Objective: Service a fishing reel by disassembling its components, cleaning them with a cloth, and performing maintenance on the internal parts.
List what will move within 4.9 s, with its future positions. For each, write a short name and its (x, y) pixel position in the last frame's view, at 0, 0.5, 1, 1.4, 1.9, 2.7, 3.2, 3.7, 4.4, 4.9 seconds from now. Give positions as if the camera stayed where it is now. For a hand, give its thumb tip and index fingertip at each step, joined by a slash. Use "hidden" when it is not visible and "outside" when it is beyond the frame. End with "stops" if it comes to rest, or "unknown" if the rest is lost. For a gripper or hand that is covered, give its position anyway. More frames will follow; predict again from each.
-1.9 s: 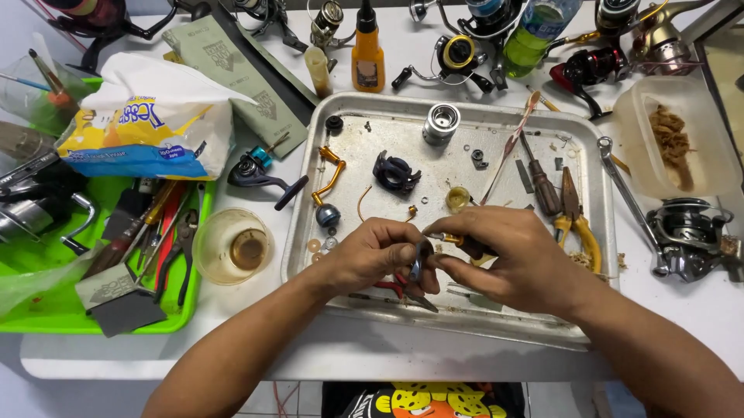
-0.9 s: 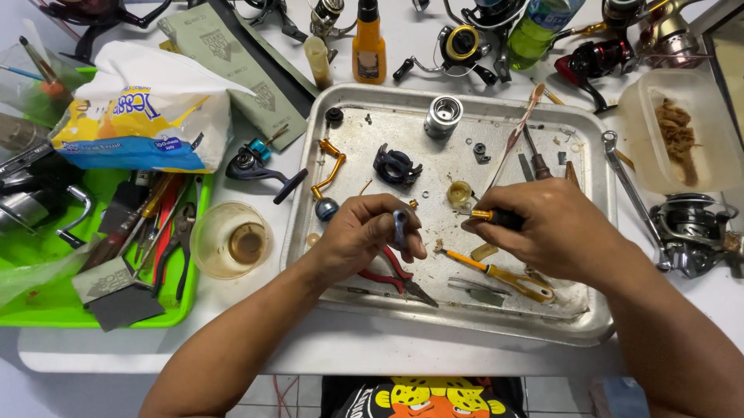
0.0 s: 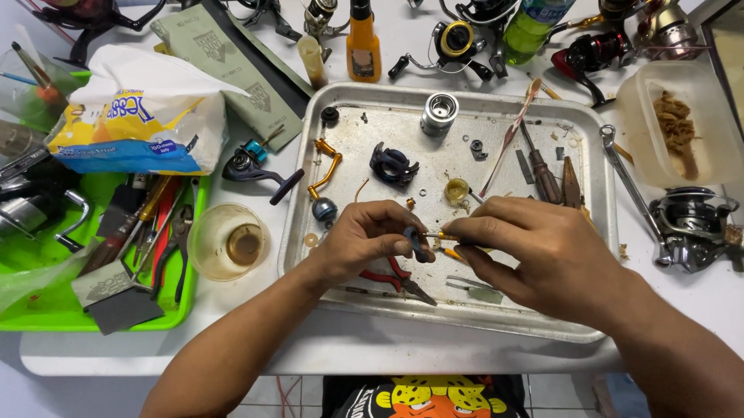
small dark blue reel bail arm: (415, 243) (420, 242) (418, 243) (416, 237) (411, 223) (408, 212) (454, 288) (423, 236) (428, 243) (421, 238)
black screwdriver with gold collar: (463, 238) (451, 236) (461, 248) (459, 252) (455, 245) (577, 262) (537, 235) (490, 218) (475, 228) (484, 223)
crumpled white tissue: hidden hidden hidden hidden hidden (553, 277) (489, 258) (440, 218) (435, 226) (435, 224)
left hand: (409, 247)/(424, 231) (415, 246)/(421, 234) (424, 259)/(428, 232) (425, 249)/(420, 225) (418, 234)/(419, 215) (413, 220)/(409, 208) (447, 298)/(462, 280) (421, 243)/(429, 221) (431, 256)/(434, 235) (423, 248)/(428, 227)
right hand: (458, 249)/(449, 232) (452, 246)/(444, 232) (454, 254)/(439, 245) (452, 244)/(433, 259) (454, 224)/(430, 245) (557, 292)/(563, 263) (504, 252)/(506, 239) (471, 231)/(471, 213) (464, 236)/(456, 220) (463, 246)/(465, 210)

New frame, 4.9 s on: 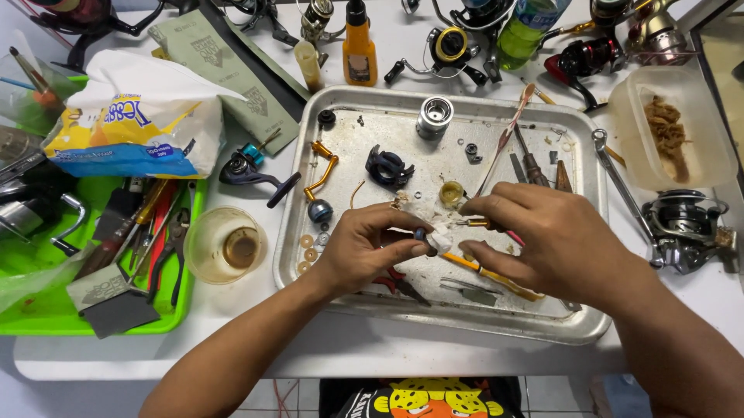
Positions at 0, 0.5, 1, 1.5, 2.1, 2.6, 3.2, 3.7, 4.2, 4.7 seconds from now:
small dark blue reel bail arm: (423, 239) (416, 252) (424, 251) (427, 251) (426, 248) (412, 249) (413, 254) (404, 236) (422, 248) (431, 264)
black screwdriver with gold collar: (485, 224) (543, 264) (464, 248) (474, 250) (471, 244) (472, 247) (473, 244) (502, 243) (543, 295) (485, 230)
crumpled white tissue: (437, 225) (530, 294) (514, 317) (514, 317) (514, 317) (514, 317) (514, 317) (514, 317) (509, 303) (440, 236)
left hand: (424, 249)/(429, 229) (410, 252)/(435, 240) (420, 258)/(433, 236) (432, 264)/(436, 243) (431, 256)/(434, 235) (408, 244)/(426, 239) (410, 253)/(426, 243) (397, 237)/(422, 216) (418, 247)/(432, 234) (431, 274)/(439, 255)
right hand: (464, 248)/(466, 212) (524, 296)/(531, 265) (458, 252)/(450, 236) (470, 243)/(454, 241) (451, 243)/(446, 233) (455, 248)/(447, 237) (448, 244)/(448, 236) (487, 252)/(490, 237) (524, 305)/(530, 296) (465, 239)/(454, 219)

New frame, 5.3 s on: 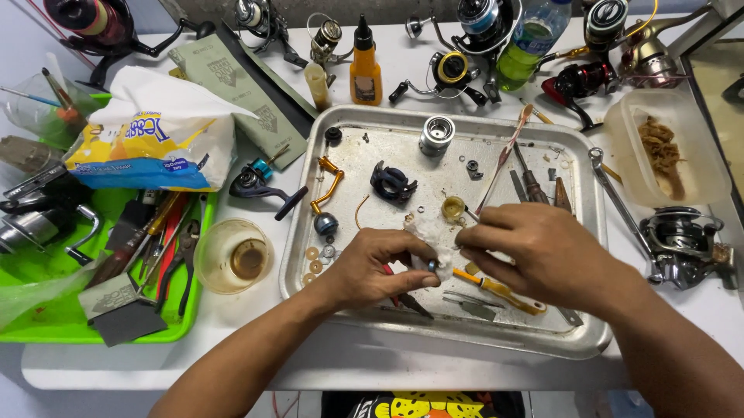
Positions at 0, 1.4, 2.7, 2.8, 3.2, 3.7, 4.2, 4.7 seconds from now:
small dark blue reel bail arm: (431, 266) (419, 264) (418, 252) (416, 252) (407, 238) (413, 251) stops
black screwdriver with gold collar: (479, 240) (462, 251) (462, 259) (461, 258) (471, 253) (469, 245) (458, 245) (459, 259)
crumpled white tissue: (432, 239) (531, 330) stops
left hand: (435, 281)/(437, 262) (417, 260)/(432, 252) (422, 260)/(425, 235) (422, 261)/(423, 239) (410, 244)/(413, 225) (412, 252)/(419, 235) (414, 253)/(417, 236) (418, 257)/(422, 235)
right hand: (464, 255)/(460, 244) (464, 247)/(444, 243) (447, 264)/(437, 265) (443, 261)/(434, 261) (450, 261)/(443, 246) (443, 245)/(439, 241) (446, 247)/(433, 239) (441, 266)/(431, 261)

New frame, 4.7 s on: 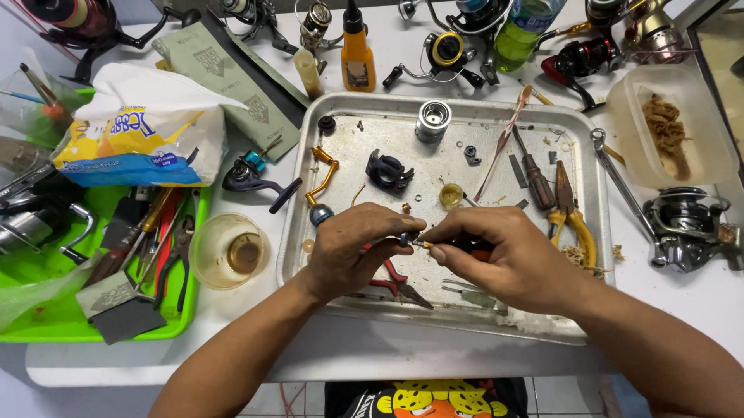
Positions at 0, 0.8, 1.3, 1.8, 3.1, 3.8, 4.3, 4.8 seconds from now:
small dark blue reel bail arm: (408, 238) (387, 212) (408, 238) (433, 295) (416, 276) (407, 247) stops
black screwdriver with gold collar: (453, 247) (520, 252) (544, 299) (497, 233) (473, 249) (452, 242) (457, 242) (460, 251)
crumpled white tissue: (527, 322) (527, 322) (506, 308) (446, 244) (426, 241) (477, 301) stops
left hand: (411, 246)/(414, 223) (382, 217)/(395, 198) (406, 238)/(417, 225) (432, 302)/(446, 289) (412, 275)/(428, 258) (400, 248)/(418, 234) (405, 253)/(418, 238) (424, 260)/(426, 238)
right hand: (435, 255)/(425, 250) (494, 280)/(492, 246) (524, 319)/(539, 309) (472, 253)/(463, 240) (450, 264)/(438, 242) (456, 259)/(441, 236) (450, 239)/(432, 234) (448, 262)/(436, 249)

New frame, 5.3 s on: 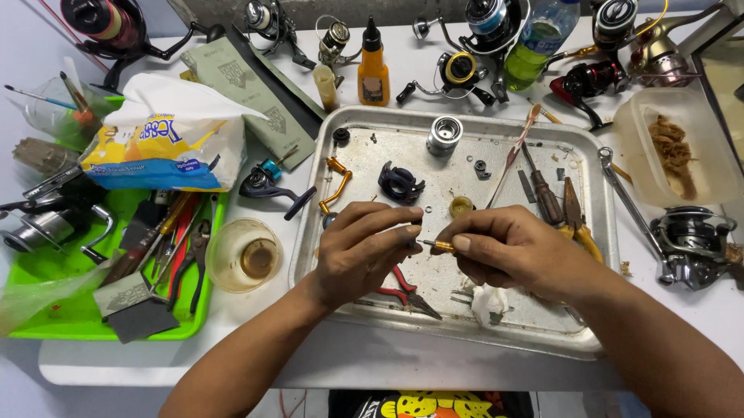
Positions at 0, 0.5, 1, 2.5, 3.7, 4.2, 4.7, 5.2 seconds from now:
small dark blue reel bail arm: (413, 238) (417, 243) (416, 241) (406, 225) (414, 240) (406, 231) (398, 225) (423, 250)
black screwdriver with gold collar: (458, 248) (461, 240) (463, 238) (465, 242) (463, 238) (479, 238) (504, 299) (464, 232)
crumpled white tissue: (489, 304) (489, 304) (489, 304) (489, 304) (489, 304) (489, 304) (485, 311) (431, 235)
left hand: (418, 245)/(416, 228) (412, 244)/(425, 227) (413, 243)/(421, 227) (407, 236)/(405, 212) (416, 246)/(423, 227) (404, 234)/(415, 220) (391, 221)/(411, 214) (415, 242)/(425, 226)
right hand: (453, 242)/(435, 255) (453, 248)/(442, 226) (461, 237)/(438, 229) (467, 243)/(446, 238) (452, 244)/(439, 230) (475, 240)/(457, 229) (495, 311)/(508, 306) (435, 237)/(436, 214)

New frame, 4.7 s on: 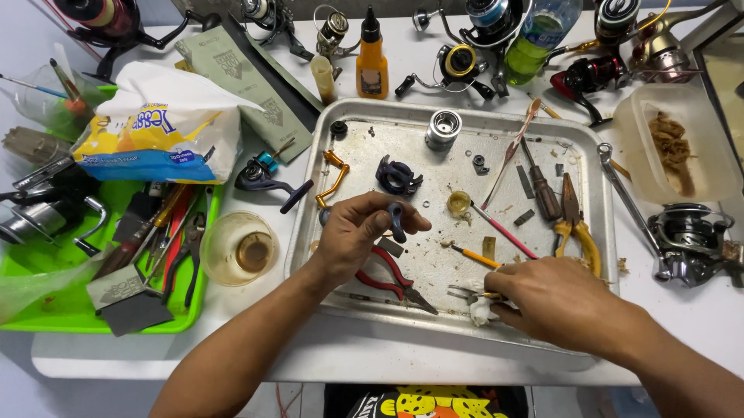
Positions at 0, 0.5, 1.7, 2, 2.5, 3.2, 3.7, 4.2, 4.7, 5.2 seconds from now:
small dark blue reel bail arm: (396, 222) (422, 247) (415, 236) (419, 238) (419, 231) (414, 228) (422, 238) (418, 230) (420, 248) (422, 237)
black screwdriver with gold collar: (502, 297) (464, 230) (463, 231) (470, 240) (451, 249) (448, 243) (446, 256) (455, 234) (448, 259) (459, 220)
crumpled white tissue: (484, 310) (430, 234) (419, 228) (429, 234) (429, 235) (426, 223) (435, 238) stops
left hand: (389, 218)/(410, 211) (414, 240)/(424, 223) (410, 228)/(418, 217) (419, 236)/(422, 223) (421, 234)/(425, 219) (415, 227)/(418, 217) (426, 242)/(425, 231) (422, 234)/(425, 221) (422, 238)/(427, 236) (429, 243)/(428, 228)
right hand: (494, 310)/(507, 304) (435, 235)/(436, 212) (437, 236)/(419, 229) (433, 244)/(425, 236) (429, 232)/(422, 232) (431, 236)/(419, 222) (428, 236)/(427, 236) (433, 244)/(429, 220) (435, 243)/(429, 234) (430, 242)/(430, 240)

